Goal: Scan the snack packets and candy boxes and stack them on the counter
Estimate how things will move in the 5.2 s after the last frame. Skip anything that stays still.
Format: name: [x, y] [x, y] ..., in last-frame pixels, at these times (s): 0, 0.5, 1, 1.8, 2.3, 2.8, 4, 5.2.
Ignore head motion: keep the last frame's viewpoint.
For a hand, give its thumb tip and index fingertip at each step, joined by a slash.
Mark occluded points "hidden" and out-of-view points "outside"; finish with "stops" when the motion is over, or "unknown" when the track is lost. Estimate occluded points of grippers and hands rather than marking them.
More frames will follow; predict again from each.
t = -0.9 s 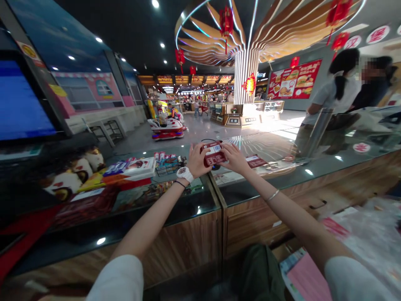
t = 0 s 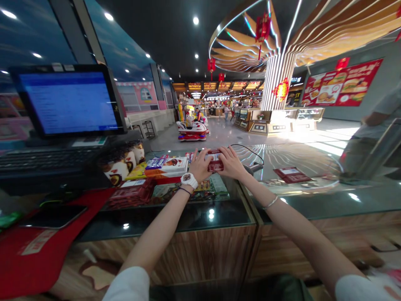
black handheld barcode scanner: [251, 170] [251, 170] [251, 170] [247, 170] [243, 158] [232, 161] [231, 164] hidden
right hand: [217, 170]/[216, 160] [224, 172]/[222, 163] [236, 167]/[231, 150] [253, 174]/[246, 165] [248, 164]/[244, 156] [235, 169]/[233, 163] [235, 173]/[233, 165] unknown

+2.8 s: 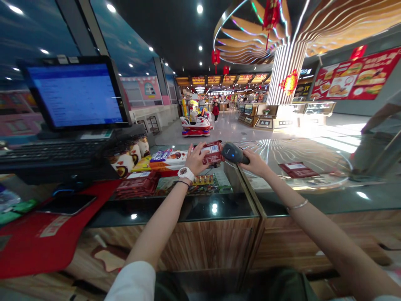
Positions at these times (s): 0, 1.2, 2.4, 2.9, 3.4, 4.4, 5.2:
dark red snack packet: [211, 154] [210, 154] [214, 156] [211, 160] [184, 175] [131, 187] [140, 181]
black handheld barcode scanner: [236, 154] [234, 157] hidden [249, 167] stops
left hand: [209, 163]/[210, 153] [209, 163]/[209, 154] [212, 165]/[212, 156] [206, 170]/[208, 160] [184, 187]/[184, 174] [131, 190]/[140, 182] [135, 204]/[129, 186]

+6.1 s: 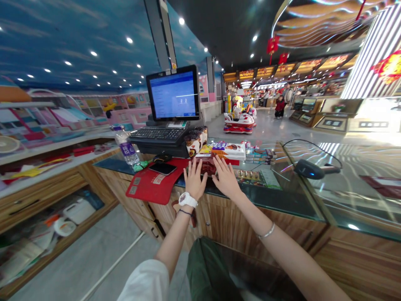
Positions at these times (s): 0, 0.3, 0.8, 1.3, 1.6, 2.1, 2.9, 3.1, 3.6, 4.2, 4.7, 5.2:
dark red snack packet: [383, 186] [383, 186] [383, 186] [383, 186] [383, 186] [380, 173] [385, 186] [390, 184] [384, 167] [310, 145] [287, 144] [282, 143]
left hand: [205, 173]/[201, 160] [227, 172]/[225, 157] [287, 178]/[290, 162] [358, 192]/[367, 179] [384, 191]/[389, 180] [390, 188]/[398, 182] [395, 199]/[381, 181] [389, 197]/[391, 179] [366, 179]/[382, 168] [298, 156]/[307, 145] [282, 153]/[285, 144] [280, 153]/[282, 144]
right hand: [215, 175]/[213, 158] [236, 172]/[233, 156] [296, 178]/[293, 160] [376, 185]/[371, 169] outside/[400, 172] outside/[396, 176] outside/[399, 184] outside outside [321, 139]/[328, 136] [301, 139]/[304, 131] [292, 155]/[287, 140]

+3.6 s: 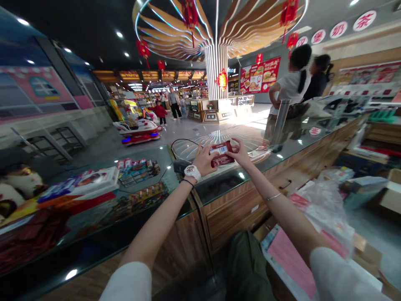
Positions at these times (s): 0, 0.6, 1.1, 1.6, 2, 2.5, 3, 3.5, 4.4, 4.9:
dark red snack packet: [221, 153] [181, 154] [164, 158] [160, 159] [162, 159] [160, 159] [157, 157] [153, 157] stops
black handheld barcode scanner: [184, 167] [184, 167] [184, 167] [184, 167] [184, 167] [188, 168] [186, 164] [183, 151] [178, 158] [177, 160]
left hand: [216, 166]/[219, 156] [175, 167]/[177, 155] [162, 170]/[162, 160] [161, 171]/[159, 161] [163, 171]/[160, 161] [160, 171]/[158, 161] [156, 169]/[153, 160] [152, 169]/[149, 160] stops
right hand: [225, 153]/[230, 140] [182, 148]/[188, 143] [169, 152]/[172, 143] [173, 167]/[161, 155] [177, 164]/[171, 159] [198, 167]/[185, 161] [191, 171]/[185, 167] [186, 160]/[182, 148] [183, 166]/[178, 156] [183, 167]/[178, 156]

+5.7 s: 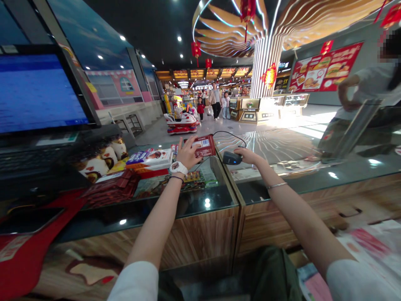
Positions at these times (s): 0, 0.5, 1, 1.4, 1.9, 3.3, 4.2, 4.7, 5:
dark red snack packet: [204, 146] [203, 148] [182, 166] [145, 175] [116, 184] [113, 189] [108, 182] stops
left hand: [200, 156]/[201, 149] [201, 159]/[202, 150] [180, 180]/[177, 170] [145, 189]/[142, 177] [112, 195]/[110, 183] [107, 209]/[101, 193] [189, 168]/[192, 159] [201, 171]/[205, 166] [203, 174]/[206, 172]
right hand: [238, 159]/[230, 158] [237, 152]/[227, 143] [191, 178]/[183, 159] [154, 187]/[148, 174] [134, 196]/[126, 182] [131, 207]/[116, 189] [192, 154]/[187, 143] [192, 152]/[194, 154] [192, 154]/[192, 156]

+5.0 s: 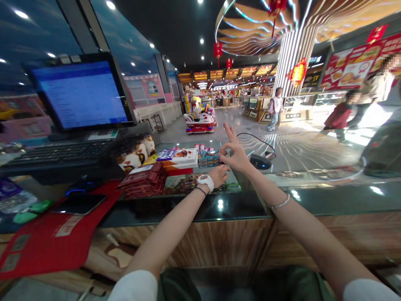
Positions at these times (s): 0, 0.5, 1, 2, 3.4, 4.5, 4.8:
slim blue candy box: hidden hidden hidden [216, 158] [230, 148] [228, 148] [223, 149]
left hand: [226, 174]/[230, 173] [226, 174]/[230, 172] [224, 173]/[227, 172] [210, 160]/[213, 155] [219, 151]/[221, 147] [219, 152]/[220, 148] [216, 152]/[217, 148]
right hand: [220, 153]/[219, 155] [221, 152]/[221, 155] [221, 154]/[219, 147] [224, 167]/[217, 153] [243, 149]/[238, 144] [273, 152]/[260, 138] [268, 164]/[254, 151]

